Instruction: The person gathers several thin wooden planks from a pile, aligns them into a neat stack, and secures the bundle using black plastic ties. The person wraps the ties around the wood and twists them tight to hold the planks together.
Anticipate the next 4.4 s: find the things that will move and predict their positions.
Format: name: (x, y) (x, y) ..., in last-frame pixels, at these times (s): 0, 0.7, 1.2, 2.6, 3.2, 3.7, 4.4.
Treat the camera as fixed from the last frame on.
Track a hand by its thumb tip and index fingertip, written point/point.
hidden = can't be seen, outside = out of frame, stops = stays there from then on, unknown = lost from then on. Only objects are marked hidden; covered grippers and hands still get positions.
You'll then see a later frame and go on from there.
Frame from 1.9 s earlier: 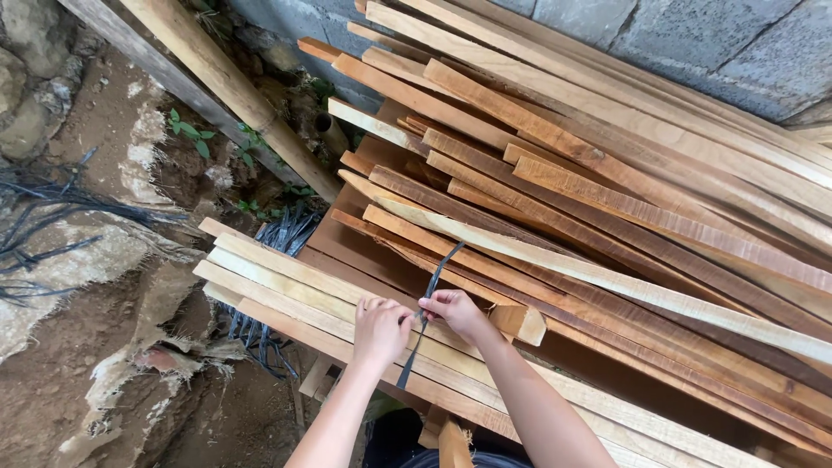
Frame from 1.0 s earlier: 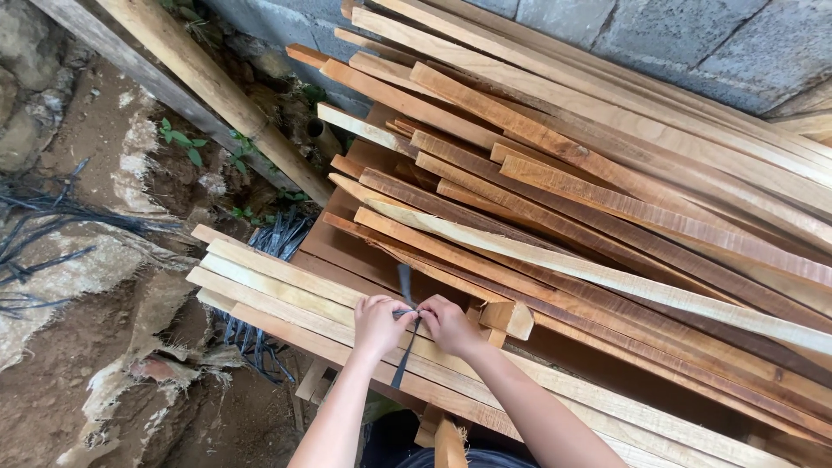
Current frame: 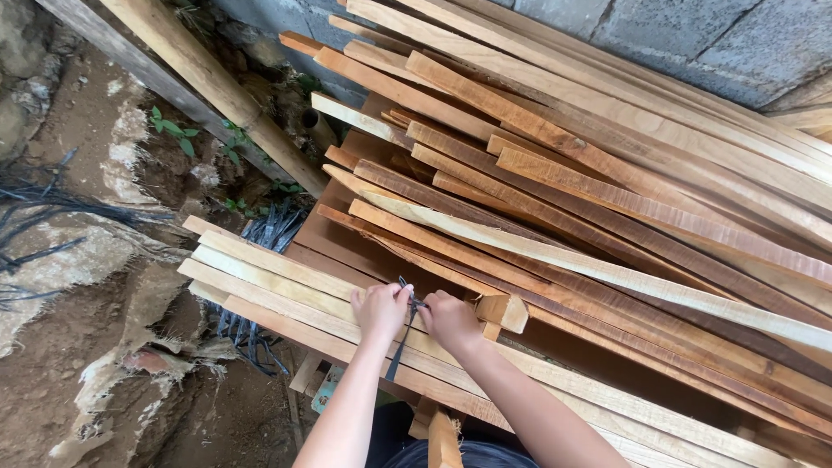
bundle of pale wooden planks: (569, 411) (569, 411) (569, 411) (569, 411) (569, 411) (553, 415) (561, 411)
black plastic tie: (413, 306) (409, 315) (410, 318) (404, 282) (403, 292) (404, 317) (404, 317)
left hand: (410, 287)/(403, 301) (400, 267)/(395, 279) (402, 264)/(401, 281) (408, 301)/(405, 307) (408, 304)/(407, 303) (358, 341)/(363, 343) (363, 339)/(370, 341)
right hand: (420, 309)/(428, 307) (414, 327)/(424, 331) (415, 331)/(424, 333) (409, 271)/(405, 277) (409, 270)/(404, 280) (382, 322)/(407, 322) (387, 318)/(413, 318)

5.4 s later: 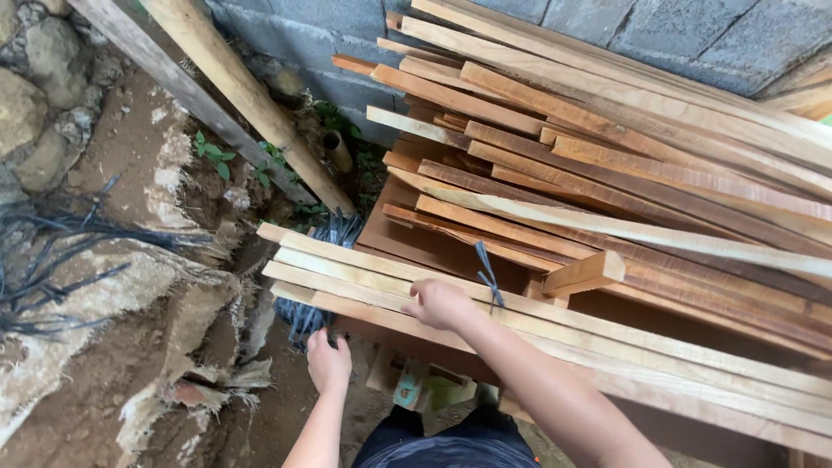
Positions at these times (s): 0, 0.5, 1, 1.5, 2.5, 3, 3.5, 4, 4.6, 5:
black plastic tie: hidden hidden hidden hidden (359, 335) (350, 339) (455, 321) (574, 310) (648, 351) (657, 362)
left hand: (341, 334)/(325, 326) (331, 322)/(328, 319) (334, 315)/(330, 312) (338, 320)/(334, 319) (354, 342)/(353, 339) (334, 328)/(307, 299) (338, 329)/(322, 302) (341, 325)/(320, 302) (500, 334)/(470, 301) (505, 335)/(473, 301)
right hand: (402, 308)/(415, 294) (377, 301)/(396, 308) (375, 298)/(395, 307) (374, 300)/(394, 307) (360, 340)/(365, 330) (354, 355)/(354, 341) (463, 331)/(460, 335) (565, 329)/(567, 332) (650, 361)/(648, 353) (661, 375)/(665, 368)

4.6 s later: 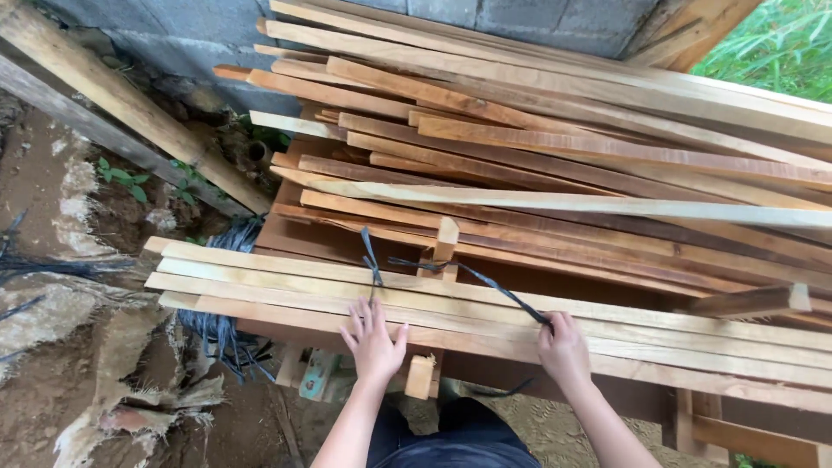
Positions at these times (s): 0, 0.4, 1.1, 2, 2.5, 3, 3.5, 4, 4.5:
bundle of pale wooden planks: (556, 335) (556, 335) (556, 335) (556, 335) (556, 335) (516, 335) (513, 340) (510, 342) (503, 339)
black plastic tie: (539, 319) (558, 328) (568, 330) (635, 323) (647, 359) (656, 372) (661, 378) (665, 379) (662, 387)
left hand: (399, 326)/(368, 299) (404, 326)/(372, 299) (537, 323)/(507, 287) (632, 366)/(618, 373) (611, 318)/(592, 289) (625, 307)/(588, 316) (628, 322)/(589, 324) (595, 398)/(613, 324) (589, 394)/(611, 323)
right hand: (541, 328)/(540, 321) (563, 340)/(567, 332) (576, 345)/(567, 348) (642, 332)/(647, 316) (647, 382)/(622, 397) (628, 363)/(607, 364) (633, 368)/(608, 370) (655, 373)/(620, 369) (650, 370)/(615, 372)

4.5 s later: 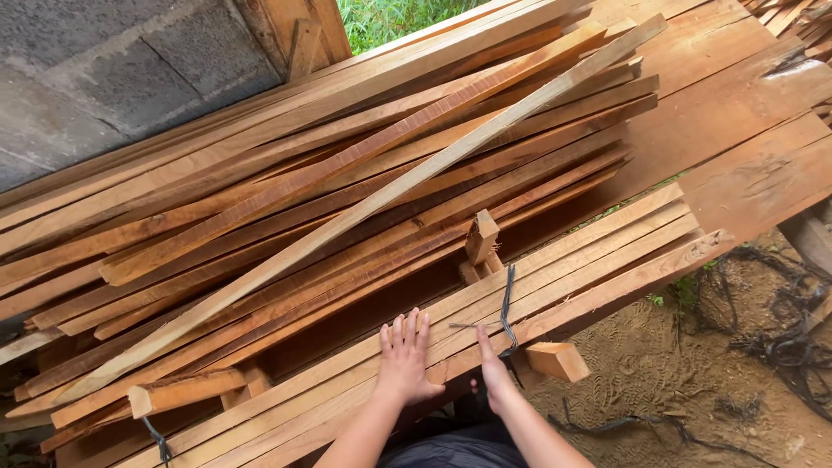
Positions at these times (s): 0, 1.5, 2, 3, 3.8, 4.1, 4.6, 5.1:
black plastic tie: (508, 330) (483, 377) hidden hidden (433, 260) (458, 371) (436, 309) (439, 313)
left hand: (440, 390)/(422, 314) (443, 387)/(423, 314) (450, 342)/(413, 301) (444, 303)/(441, 316) (436, 270)/(437, 281) (434, 287)/(437, 292) (433, 301)/(433, 285) (432, 304)/(433, 288)
right hand: (483, 328)/(475, 339) (490, 403)/(486, 403) (468, 373)/(463, 368) (483, 349)/(453, 352) (474, 370)/(472, 384) (454, 363)/(459, 374) (430, 308)/(440, 320) (433, 309)/(443, 323)

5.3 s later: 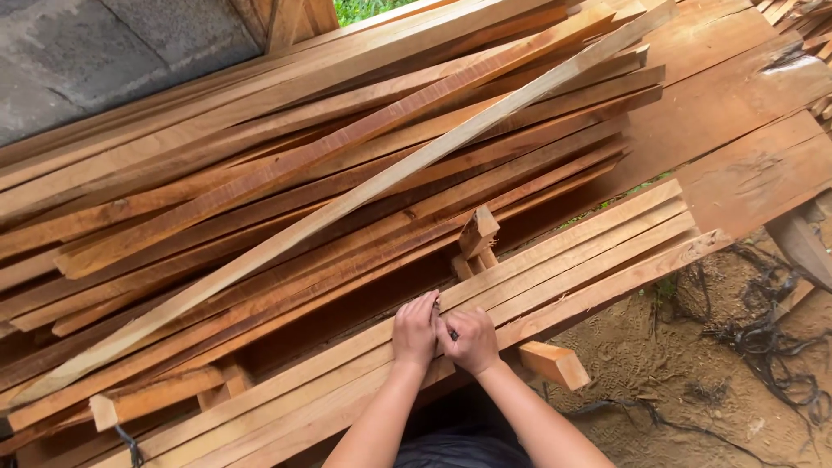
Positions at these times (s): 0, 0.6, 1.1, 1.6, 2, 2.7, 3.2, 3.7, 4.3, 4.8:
black plastic tie: (445, 325) (451, 336) (451, 343) (453, 341) (454, 340) (446, 326) (440, 324) (434, 303) (444, 294) (435, 299)
left hand: (436, 304)/(436, 291) (437, 305)/(435, 298) (423, 292)/(426, 297) (417, 275)/(424, 290) (416, 273)/(424, 288) (430, 298)/(437, 307) (429, 296)/(436, 310) (427, 289)/(436, 304) (413, 296)/(416, 294) (439, 293)/(437, 294)
right hand: (438, 319)/(449, 330) (433, 299)/(440, 304) (432, 291)/(440, 300) (433, 292)/(440, 303) (432, 286)/(441, 300) (410, 262)/(428, 272) (410, 266)/(427, 269) (438, 325)/(439, 318) (448, 305)/(446, 299) (428, 308)/(434, 298)

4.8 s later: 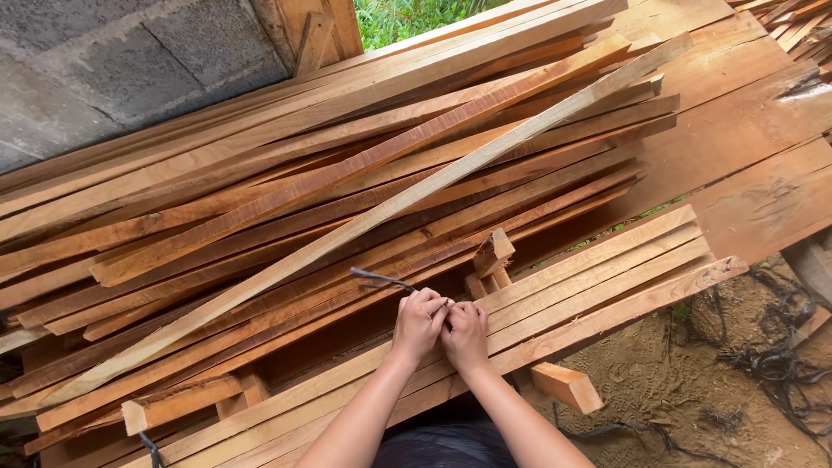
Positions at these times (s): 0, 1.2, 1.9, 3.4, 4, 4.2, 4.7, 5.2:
left hand: (449, 303)/(446, 304) (439, 300)/(445, 311) (438, 308)/(439, 309) (434, 299)/(439, 309) (435, 292)/(442, 296) (439, 294)/(446, 303) (440, 289)/(447, 301) (452, 300)/(459, 308)
right hand: (438, 318)/(443, 309) (444, 305)/(445, 314) (437, 300)/(451, 298) (441, 319)/(440, 303) (448, 326)/(448, 322) (452, 330)/(453, 327) stops

